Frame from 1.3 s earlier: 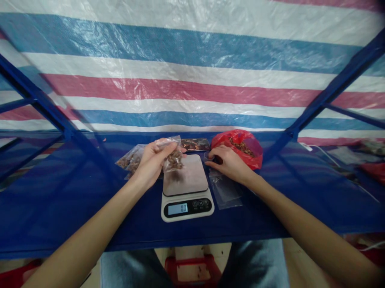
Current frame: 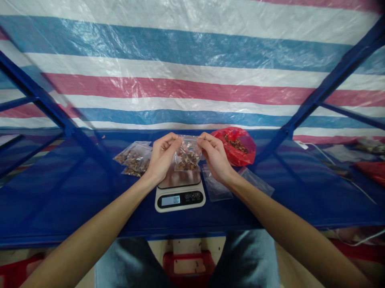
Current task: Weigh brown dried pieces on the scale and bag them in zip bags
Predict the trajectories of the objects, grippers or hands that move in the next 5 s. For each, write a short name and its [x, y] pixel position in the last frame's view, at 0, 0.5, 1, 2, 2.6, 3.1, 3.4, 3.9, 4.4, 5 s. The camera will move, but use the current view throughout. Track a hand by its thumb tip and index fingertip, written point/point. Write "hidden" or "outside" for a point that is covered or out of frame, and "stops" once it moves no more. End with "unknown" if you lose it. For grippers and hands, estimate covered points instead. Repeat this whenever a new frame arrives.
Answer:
clear zip bag of brown pieces: [187, 154] [186, 159] [188, 162] [128, 153] [141, 150] stops
left hand: [184, 138]/[183, 146] [189, 140]/[187, 149] [192, 144]/[187, 151] [131, 142]/[126, 145] [129, 132]/[130, 130] [133, 132]/[137, 131] [135, 132]/[140, 132] [143, 136]/[148, 139] [144, 137]/[149, 141] [146, 139]/[151, 141]
right hand: [195, 139]/[200, 148] [191, 141]/[195, 151] [188, 143]/[195, 154] [240, 154]/[230, 149] [244, 149]/[233, 148] [230, 140]/[223, 140] [224, 141]/[216, 140] [226, 141]/[219, 144] [231, 134]/[224, 139] [204, 147]/[199, 149]

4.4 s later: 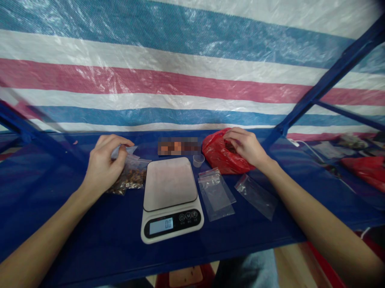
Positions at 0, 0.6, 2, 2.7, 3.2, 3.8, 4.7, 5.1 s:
right hand: [229, 137]/[221, 142] [199, 153]/[194, 156] [211, 171]/[211, 174] [205, 154]/[203, 154] [203, 163]/[205, 163] [226, 141]/[216, 142] [234, 139]/[229, 141] [201, 152]/[198, 154]

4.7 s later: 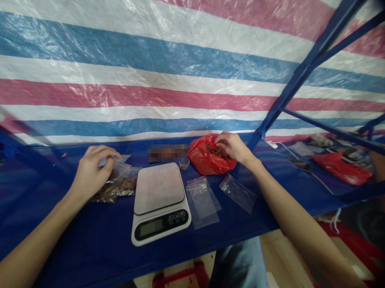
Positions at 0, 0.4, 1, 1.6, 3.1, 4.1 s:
right hand: [218, 144]/[213, 146] [187, 157]/[185, 159] [177, 161]/[179, 165] [191, 170]/[189, 169] [182, 168]/[180, 160] [185, 169]/[182, 159]

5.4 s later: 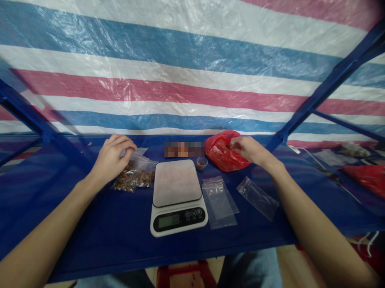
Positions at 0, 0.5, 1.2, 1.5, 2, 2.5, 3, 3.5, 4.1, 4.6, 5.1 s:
right hand: [233, 149]/[231, 151] [227, 147]/[219, 146] [231, 151]/[225, 154] [233, 145]/[228, 150] [204, 154]/[202, 160] [204, 159]/[200, 167] [205, 158]/[197, 164] [224, 148]/[218, 147] [220, 151]/[216, 154] [222, 149]/[218, 151] [212, 148]/[210, 148]

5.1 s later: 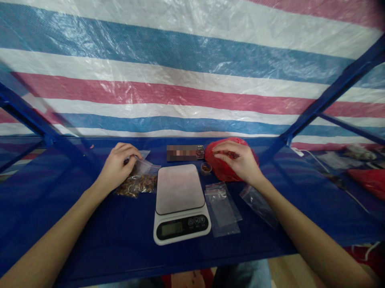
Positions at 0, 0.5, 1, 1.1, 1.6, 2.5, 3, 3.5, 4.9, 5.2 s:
right hand: [215, 154]/[213, 154] [206, 164]/[202, 164] [208, 163]/[205, 163] [208, 164]/[205, 162] [228, 148]/[225, 148] [231, 152]/[224, 154] [216, 158]/[211, 157] [208, 165]/[202, 161] [207, 173]/[206, 174] [224, 153]/[222, 155]

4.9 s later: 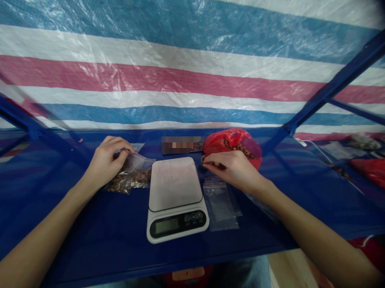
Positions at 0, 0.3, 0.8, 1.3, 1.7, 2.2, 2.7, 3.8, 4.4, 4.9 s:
small clear plastic cup: [205, 162] [205, 162] [205, 162] [205, 162] [205, 162] [205, 162] [205, 162] [207, 162] [181, 176] [180, 175]
left hand: [128, 148]/[133, 154] [128, 149]/[134, 155] [128, 151]/[134, 155] [127, 149]/[134, 155] [127, 149]/[134, 155] [127, 149]/[134, 155] [125, 149]/[132, 154] [125, 150]/[133, 154] [127, 149]/[134, 153] [145, 156]/[150, 132]
right hand: [204, 166]/[203, 168] [223, 144]/[221, 147] [229, 146]/[223, 149] [231, 147]/[224, 150] [233, 141]/[227, 142] [207, 160]/[203, 162] [215, 211]/[204, 218] [204, 164]/[199, 149] [182, 182]/[176, 167] [224, 195]/[217, 190]

